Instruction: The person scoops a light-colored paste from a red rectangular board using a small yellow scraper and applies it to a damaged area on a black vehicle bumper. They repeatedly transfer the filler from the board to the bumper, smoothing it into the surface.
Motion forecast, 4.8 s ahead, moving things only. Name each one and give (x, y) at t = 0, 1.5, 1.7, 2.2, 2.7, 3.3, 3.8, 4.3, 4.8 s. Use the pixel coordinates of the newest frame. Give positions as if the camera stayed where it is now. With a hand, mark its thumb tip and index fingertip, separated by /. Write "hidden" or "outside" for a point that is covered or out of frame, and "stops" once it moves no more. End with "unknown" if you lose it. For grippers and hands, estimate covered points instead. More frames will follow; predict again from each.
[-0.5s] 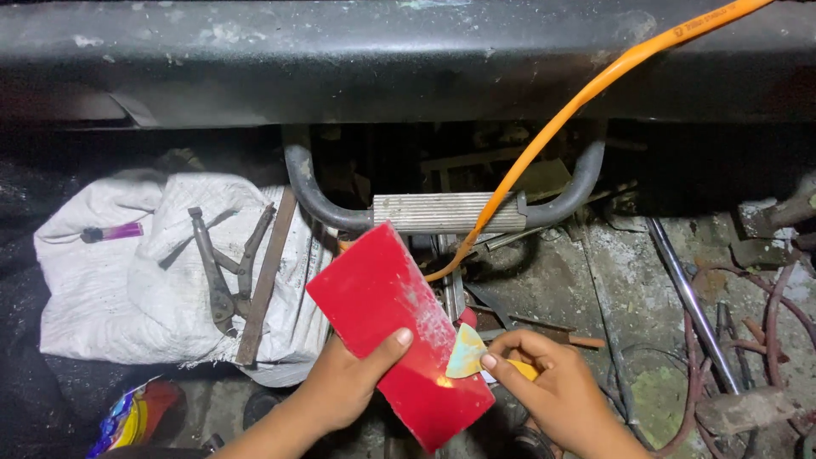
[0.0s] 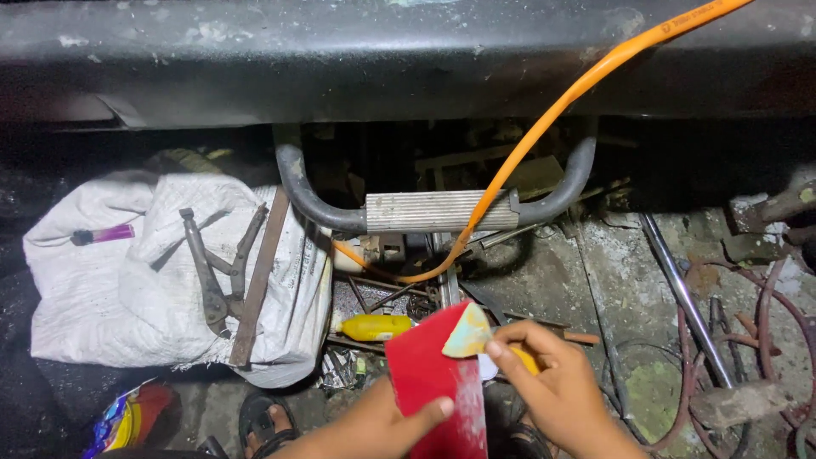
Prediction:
red rectangular board: (437, 389) (390, 331) (401, 341) (387, 320) (407, 351) (388, 318) (374, 294) (398, 316) (442, 376)
small yellow scraper: (483, 339) (456, 349) (457, 345) (481, 337) (459, 361) (494, 341) (478, 339) stops
left hand: (447, 398)/(455, 375) (398, 324)/(398, 303) (413, 341)/(412, 317) (396, 313)/(398, 304) (417, 343)/(422, 339) (395, 314)/(402, 311) (384, 302)/(393, 296) (407, 330)/(416, 331) (447, 390)/(453, 398)
right hand: (493, 349)/(492, 352) (469, 368)/(459, 329) (467, 369)/(458, 328) (492, 350)/(473, 340) (467, 369)/(468, 381) (501, 348)/(493, 357) (487, 357)/(481, 346) (479, 356)/(485, 348) (481, 353)/(485, 340)

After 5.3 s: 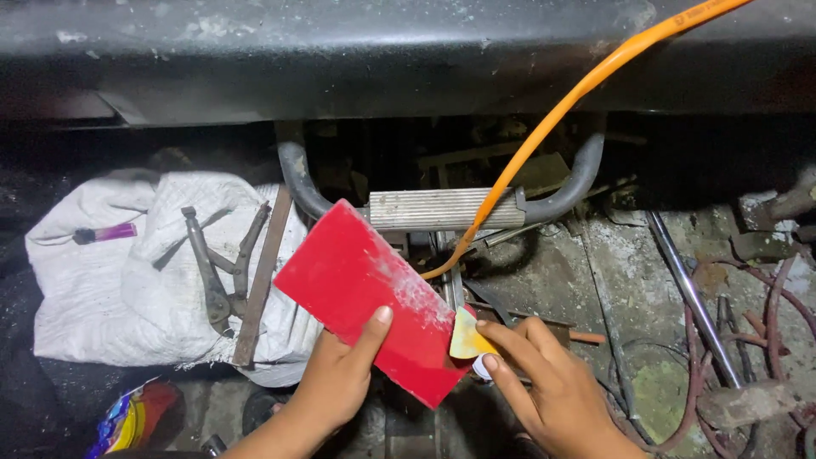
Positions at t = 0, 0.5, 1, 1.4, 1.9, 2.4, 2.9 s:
red rectangular board: (377, 303) (394, 327) (403, 345) (418, 359) (365, 303) (382, 321) (401, 342)
small yellow scraper: (477, 339) (464, 346) (462, 355) (461, 349) (470, 340) (464, 344) (463, 346)
left hand: (385, 312)/(399, 317) (402, 338)/(410, 329) (422, 370)/(426, 345) (430, 378)/(443, 347) (370, 314)/(387, 304) (395, 336)/(398, 314) (418, 362)/(426, 342)
right hand: (491, 363)/(481, 325) (479, 368)/(473, 329) (478, 377)/(473, 338) (476, 372)/(472, 330) (484, 363)/(479, 324) (477, 368)/(473, 330) (477, 371)/(472, 331)

